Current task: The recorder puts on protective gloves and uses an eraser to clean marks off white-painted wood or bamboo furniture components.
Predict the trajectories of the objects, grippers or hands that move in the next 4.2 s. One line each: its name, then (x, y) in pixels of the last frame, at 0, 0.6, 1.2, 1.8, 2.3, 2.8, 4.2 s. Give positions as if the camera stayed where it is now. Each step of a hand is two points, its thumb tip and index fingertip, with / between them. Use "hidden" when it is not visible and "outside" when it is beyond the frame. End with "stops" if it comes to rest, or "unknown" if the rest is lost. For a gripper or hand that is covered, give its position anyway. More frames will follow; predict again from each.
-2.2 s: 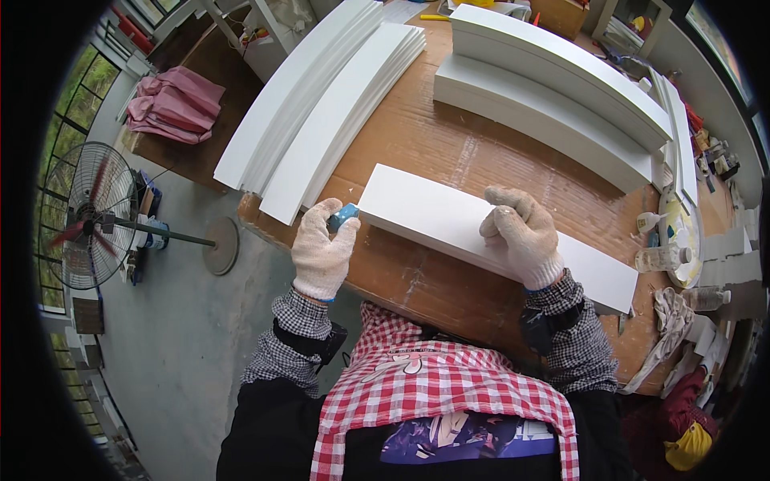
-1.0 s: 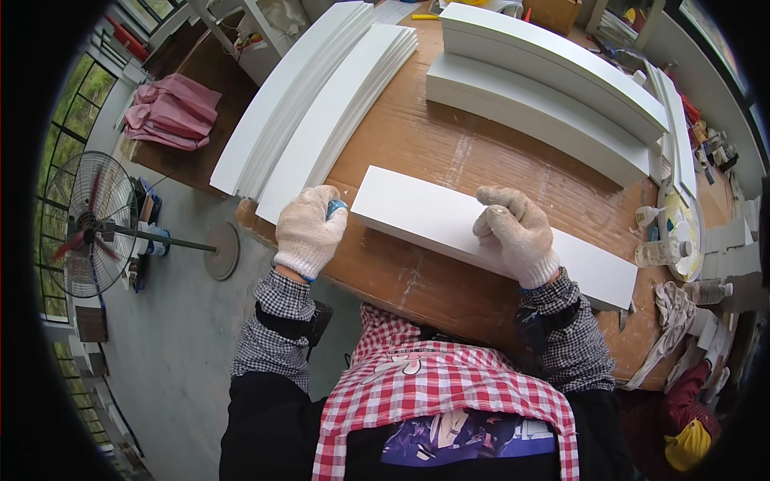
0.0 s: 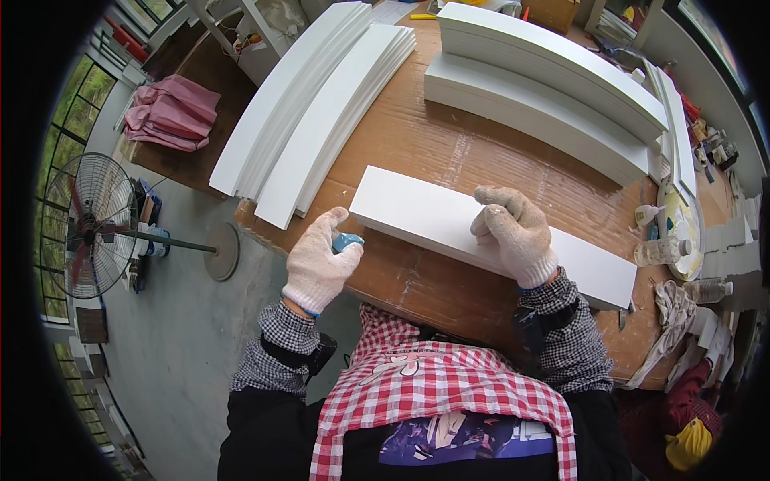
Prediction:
small blue eraser: (346, 242) (471, 276) (561, 296) (618, 227) (665, 284) (668, 283) (639, 270)
long white board: (491, 230) (491, 230) (491, 230) (491, 230) (503, 234) (509, 245) (510, 247)
left hand: (354, 247)/(339, 215) (462, 296)/(471, 237) (428, 243)/(398, 183) (468, 260)/(481, 193) (474, 244)/(493, 181) (479, 261)/(484, 242) (485, 272)/(500, 214)
right hand: (488, 209)/(478, 197) (481, 249)/(463, 235) (567, 284)/(543, 277) (632, 234)/(621, 223) (672, 294)/(660, 276) (673, 294)/(663, 273) (645, 269)/(645, 257)

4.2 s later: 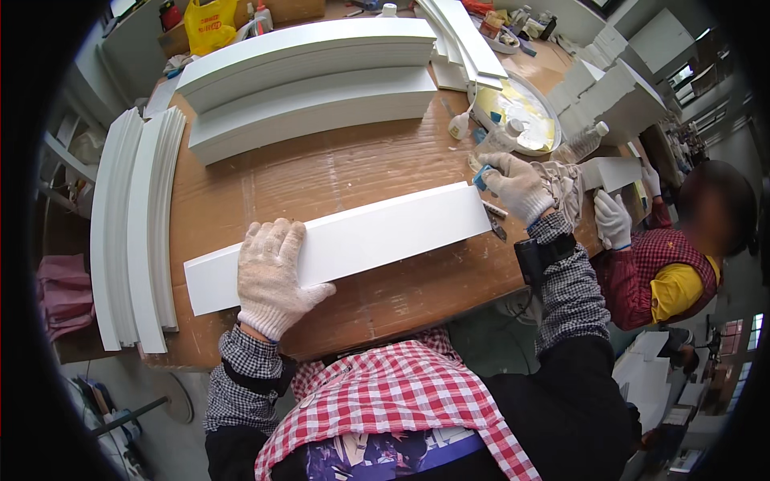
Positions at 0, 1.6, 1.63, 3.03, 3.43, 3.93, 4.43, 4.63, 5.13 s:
small blue eraser: (482, 178) (403, 239) (402, 239) (351, 229) (358, 226) (362, 227) (361, 225) (365, 226) (322, 224)
long white board: (343, 243) (317, 244) (316, 244) (145, 214) (141, 221) (140, 228) stops
left hand: (322, 285)/(295, 230) (242, 321)/(185, 295) (241, 321)/(185, 294) (163, 282)/(132, 274) (161, 309)/(133, 294) (284, 286)/(245, 244) (335, 287)/(296, 239) (281, 278)/(238, 244) (301, 279)/(269, 235)
right hand: (486, 173)/(482, 163) (409, 235)/(396, 216) (409, 235)/(395, 216) (359, 224)/(342, 208) (365, 222)/(347, 205) (371, 221)/(353, 203) (370, 222)/(352, 203) (372, 223)/(355, 202) (335, 209)/(314, 207)

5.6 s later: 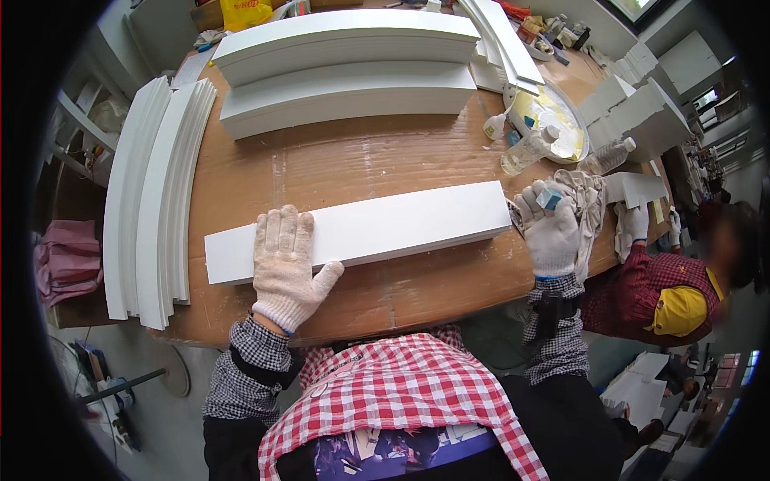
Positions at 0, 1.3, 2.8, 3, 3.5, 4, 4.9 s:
small blue eraser: (549, 198) (531, 178) (539, 175) (518, 190) (513, 186) (524, 255) (517, 250)
long white board: (363, 226) (366, 225) (367, 242) stops
left hand: (333, 265)/(302, 215) (298, 273)/(285, 205) (335, 280)/(316, 227) stops
right hand: (564, 201)/(549, 185) (546, 179)/(534, 167) (549, 172)/(538, 165) (528, 181)/(521, 175) (515, 182)/(513, 172) (525, 259)/(530, 242) (510, 256)/(524, 247)

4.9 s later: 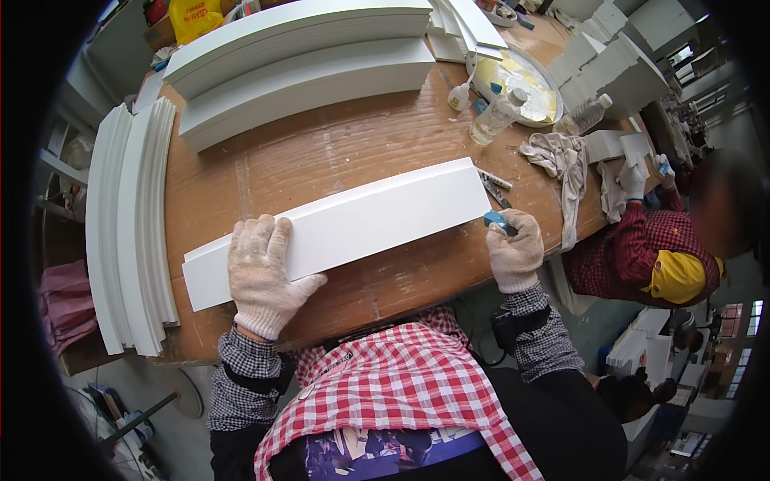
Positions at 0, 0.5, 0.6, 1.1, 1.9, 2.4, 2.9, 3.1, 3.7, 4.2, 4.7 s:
small blue eraser: (498, 221) (490, 234) (505, 231) (426, 231) (399, 234) (380, 204) (382, 202) (383, 203) (384, 197) (387, 188) (344, 253)
long white board: (343, 232) (332, 235) (323, 239) (310, 234) (300, 243) (296, 243) (296, 244) (295, 244) (291, 248) (292, 242) (274, 252)
left hand: (311, 280)/(283, 225) (315, 278)/(280, 225) (330, 274)/(296, 220) (264, 288)/(214, 255) (268, 309)/(242, 281) (241, 301)/(236, 290) (252, 295)/(247, 282) (240, 297)/(233, 286) (274, 304)/(259, 276) (228, 328)/(192, 313) (307, 289)/(282, 255)
right hand: (492, 228)/(505, 217) (492, 229)/(496, 207) (507, 228)/(508, 207) (433, 231)/(422, 199) (403, 231)/(391, 205) (385, 197)/(368, 177) (391, 194)/(373, 173) (394, 195)/(373, 172) (397, 188)/(377, 165) (401, 180)/(382, 158) (351, 235)/(323, 200)

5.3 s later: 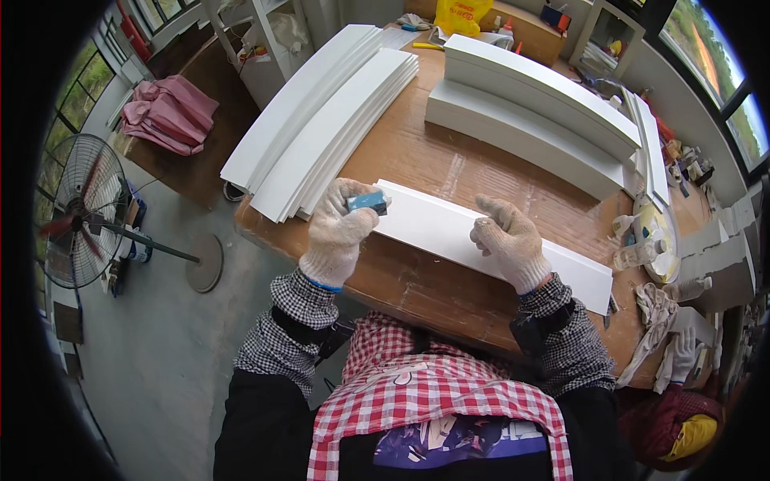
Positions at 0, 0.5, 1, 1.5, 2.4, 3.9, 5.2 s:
small blue eraser: (367, 203) (349, 176) (359, 177) (357, 176) (481, 261) (564, 280) (527, 241)
long white board: (481, 242) (481, 242) (481, 242) (481, 242) (481, 242) (346, 107) (323, 123)
left hand: (372, 216)/(376, 197) (353, 177)/(345, 170) (358, 178)/(354, 166) (356, 178)/(352, 171) (469, 272)/(492, 194) (338, 153)/(311, 136) (405, 228)/(380, 188)
right hand: (475, 225)/(478, 205) (476, 234)/(476, 217) (476, 237)/(476, 220) (478, 234)/(477, 218) (470, 288)/(468, 254) (572, 288)/(567, 265) (540, 240)/(529, 228)

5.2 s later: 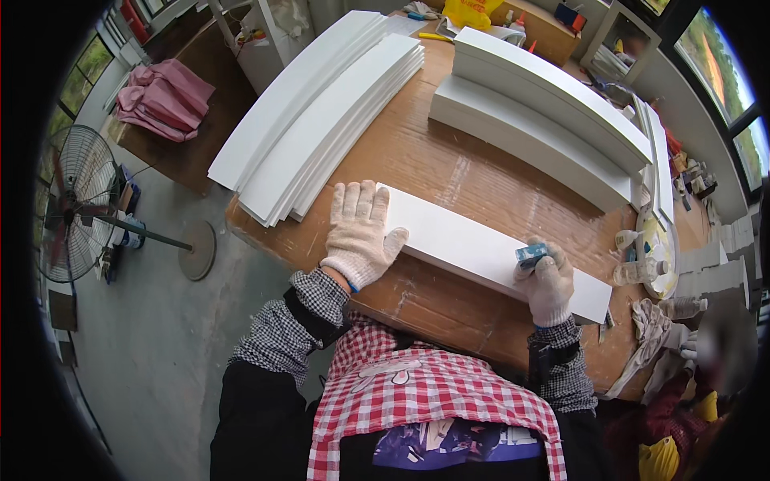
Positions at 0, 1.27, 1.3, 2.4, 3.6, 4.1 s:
small blue eraser: (531, 255) (388, 269) (384, 271) (392, 277) stops
slim utility knife: (610, 319) (623, 297) (622, 288) (415, 213) (408, 201) (403, 199)
left hand: (404, 232)/(380, 189) (399, 260)/(403, 229) (400, 262)/(402, 231) (406, 267)/(403, 239) stops
right hand: (545, 256)/(534, 240) (616, 306)/(612, 307) (612, 299)/(610, 299) (436, 223)/(433, 211) (421, 217)/(420, 204) (417, 216)/(414, 201)

